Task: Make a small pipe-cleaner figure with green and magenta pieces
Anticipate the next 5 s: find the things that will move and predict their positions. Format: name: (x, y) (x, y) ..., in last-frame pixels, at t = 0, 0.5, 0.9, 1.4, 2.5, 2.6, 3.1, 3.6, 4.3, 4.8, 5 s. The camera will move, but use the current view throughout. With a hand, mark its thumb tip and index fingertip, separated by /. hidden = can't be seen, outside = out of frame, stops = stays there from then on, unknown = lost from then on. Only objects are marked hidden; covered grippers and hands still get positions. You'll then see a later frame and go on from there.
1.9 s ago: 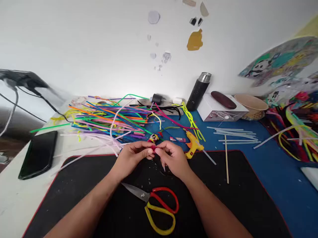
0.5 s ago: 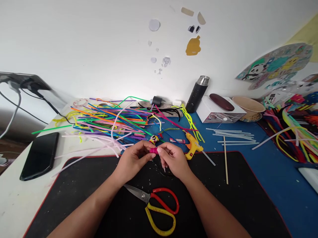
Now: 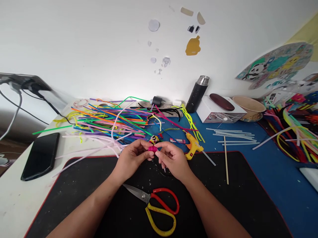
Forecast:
right hand: (156, 151)/(154, 148) (155, 153)/(154, 150) (156, 153)/(154, 150) (157, 149)/(155, 149) (156, 151)/(156, 155) (156, 151)/(156, 155) (155, 151)/(155, 155) (156, 150)/(156, 155) (157, 148)/(157, 152) stops

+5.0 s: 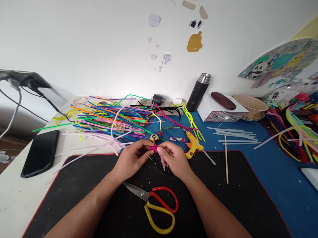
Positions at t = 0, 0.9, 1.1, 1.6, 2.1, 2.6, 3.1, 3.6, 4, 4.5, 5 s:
left hand: (153, 151)/(155, 147) (153, 151)/(156, 148) (153, 151)/(156, 148) (153, 151)/(156, 149) (152, 146)/(156, 142) (156, 148)/(156, 146) (156, 147)/(157, 145) (154, 147)/(153, 146) (155, 147)/(154, 148) (156, 148)/(155, 152) (158, 151)/(157, 153)
right hand: (157, 147)/(157, 152) (157, 148)/(157, 152) (157, 148)/(157, 152) (157, 147)/(157, 152) (159, 145)/(158, 151) (159, 145)/(158, 151) (158, 145)/(159, 152) (160, 145)/(157, 150) (152, 155)/(152, 143) (154, 154)/(152, 146) (155, 153)/(151, 148)

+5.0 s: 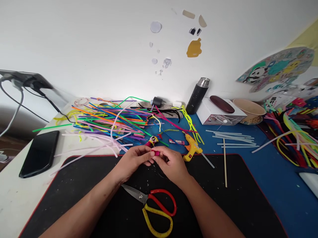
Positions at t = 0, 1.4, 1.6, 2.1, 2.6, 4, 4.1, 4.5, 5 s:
small folded magenta pipe-cleaner piece: (157, 153) (154, 150) (153, 150) (153, 150) (153, 150) (145, 161) (144, 162) (140, 166) (141, 165)
left hand: (157, 153)/(156, 156) (154, 150)/(154, 153) (154, 155)/(153, 145) (153, 153)/(154, 150) (153, 154)/(154, 150) (142, 141)/(144, 141) stops
right hand: (154, 155)/(150, 151) (155, 154)/(153, 150) (156, 153)/(154, 148) (156, 153)/(153, 149) (156, 152)/(153, 149) (149, 160)/(148, 162) (149, 160)/(147, 163) (145, 163)/(148, 166) (143, 168)/(141, 159)

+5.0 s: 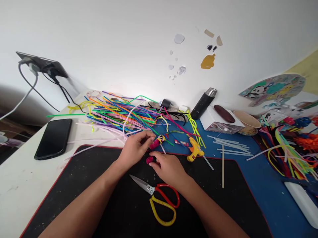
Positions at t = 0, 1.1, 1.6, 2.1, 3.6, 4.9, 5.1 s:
long magenta pipe cleaner: (178, 127) (178, 127) (178, 127) (177, 120) (162, 139) stops
right hand: (151, 163)/(149, 155) (176, 134)/(175, 134) (179, 127)/(179, 125) (181, 123)/(180, 124) (163, 138)/(162, 140) (167, 136)/(163, 141) (168, 136)/(163, 141)

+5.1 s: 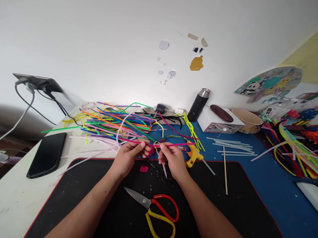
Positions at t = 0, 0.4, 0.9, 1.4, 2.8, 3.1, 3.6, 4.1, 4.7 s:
long magenta pipe cleaner: (156, 146) (157, 144) (181, 135) (181, 131) (174, 130) stops
green pipe cleaner: (154, 140) (154, 140) (154, 140) (154, 140) (145, 131) (144, 131) (154, 132) (154, 111) (139, 133)
curved pale pink pipe cleaner: (120, 126) (120, 126) (120, 126) (120, 126) (118, 123) (116, 122) (114, 116) (144, 83) (138, 117)
magenta and yellow pipe-cleaner figure: (154, 148) (154, 148) (154, 148) (154, 148) (154, 148) (149, 150) (154, 151) (155, 151) (153, 155)
left hand: (148, 142)/(150, 143) (145, 140)/(148, 139) (137, 134)/(139, 133) (138, 135)/(141, 133) (116, 128)/(120, 131) (117, 128)/(120, 131) (118, 129)/(122, 131) (123, 130)/(119, 127) (140, 137)/(141, 134)
right hand: (161, 143)/(158, 148) (162, 142)/(160, 152) (181, 128)/(179, 136) (182, 125)/(181, 133) (150, 136)/(149, 137) (149, 132)/(148, 134) (150, 122)/(149, 124) (157, 119)/(158, 123) (142, 135)/(141, 136)

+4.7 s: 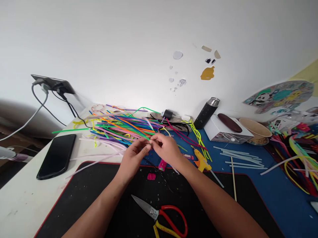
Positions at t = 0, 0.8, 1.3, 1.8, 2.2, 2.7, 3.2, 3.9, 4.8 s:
green pipe cleaner: (150, 140) (136, 152) (133, 152) (135, 150) (139, 151) (140, 150) (139, 147) (147, 143) (161, 148)
curved pale pink pipe cleaner: (150, 124) (150, 124) (131, 140) (135, 146) (142, 144) stops
left hand: (152, 144)/(151, 141) (151, 151)/(157, 158) (146, 151)/(155, 158) (148, 151)/(156, 157) (148, 151)/(155, 156) (149, 150)/(155, 156) (133, 135)/(139, 142) (128, 131)/(135, 137) (151, 144)/(156, 147)
right hand: (152, 141)/(150, 142) (144, 142)/(141, 138) (133, 139)/(134, 140) (143, 146)/(142, 146) (158, 129)/(157, 124) (155, 133)/(153, 133) (151, 146)/(149, 147) (167, 146)/(166, 152) (171, 147)/(167, 154)

